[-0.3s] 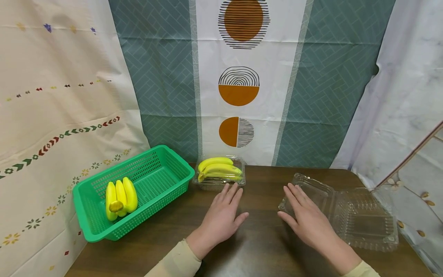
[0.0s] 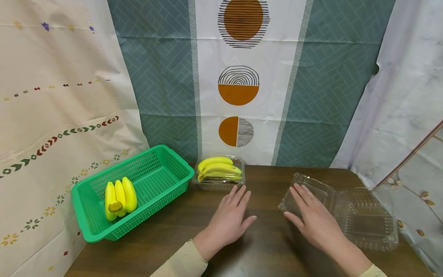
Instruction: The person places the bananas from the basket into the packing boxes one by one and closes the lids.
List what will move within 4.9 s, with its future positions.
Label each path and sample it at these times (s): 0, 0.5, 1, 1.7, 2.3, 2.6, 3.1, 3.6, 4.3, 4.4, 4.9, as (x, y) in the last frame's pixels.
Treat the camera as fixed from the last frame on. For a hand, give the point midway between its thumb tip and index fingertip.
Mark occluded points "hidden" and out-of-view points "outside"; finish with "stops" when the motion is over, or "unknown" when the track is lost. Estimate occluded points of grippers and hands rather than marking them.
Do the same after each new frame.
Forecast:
left hand: (251, 205) (260, 207) (269, 211) (284, 218) (292, 222) (294, 222) (297, 223) unknown
right hand: (286, 202) (295, 205) (309, 208) (332, 211) (349, 216) (353, 218) (356, 224) (361, 229) (359, 240) (357, 241) (350, 245)

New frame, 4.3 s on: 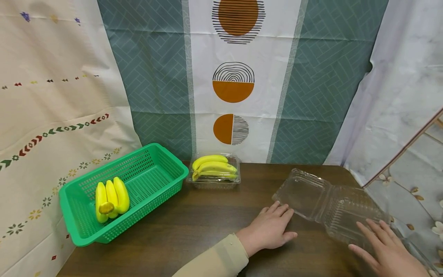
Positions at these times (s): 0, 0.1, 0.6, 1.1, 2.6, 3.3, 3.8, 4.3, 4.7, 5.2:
clear plastic clamshell box: (330, 208) (329, 208) (329, 207) (331, 207) (322, 205) (322, 205) (319, 206) (318, 208) (316, 207) (311, 207)
right hand: (353, 236) (351, 237) (344, 242) (335, 247) (308, 248) (326, 236) (353, 226) (355, 228) (352, 231) (343, 231)

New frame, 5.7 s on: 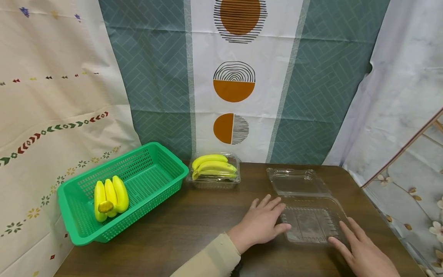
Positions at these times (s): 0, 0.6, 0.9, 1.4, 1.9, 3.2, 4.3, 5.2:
clear plastic clamshell box: (305, 205) (298, 202) (294, 201) (286, 199) (279, 198) (271, 196) stops
left hand: (287, 217) (279, 213) (274, 210) (265, 207) unknown
right hand: (334, 231) (324, 229) (319, 227) (310, 224) (303, 220) (292, 213) stops

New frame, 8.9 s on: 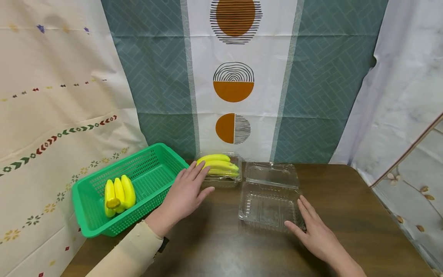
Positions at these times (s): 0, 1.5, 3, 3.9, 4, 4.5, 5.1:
left hand: (209, 179) (160, 169) (134, 171) (129, 179) (129, 179) (127, 183) (126, 187)

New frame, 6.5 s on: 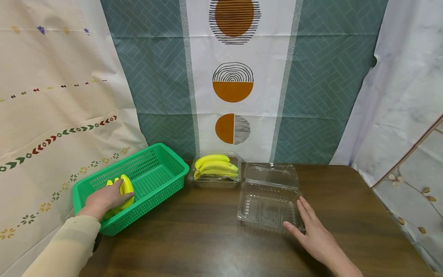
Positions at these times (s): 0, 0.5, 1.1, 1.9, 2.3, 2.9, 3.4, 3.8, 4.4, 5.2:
bunch of yellow bananas: (121, 194) (133, 189) (137, 188) (137, 188) (139, 188) (141, 190) (141, 189) (143, 189) (141, 185) (137, 178)
left hand: (124, 188) (130, 188) (131, 189) (131, 189) (130, 189) (129, 189) (130, 189) (130, 191) (128, 184) (123, 178)

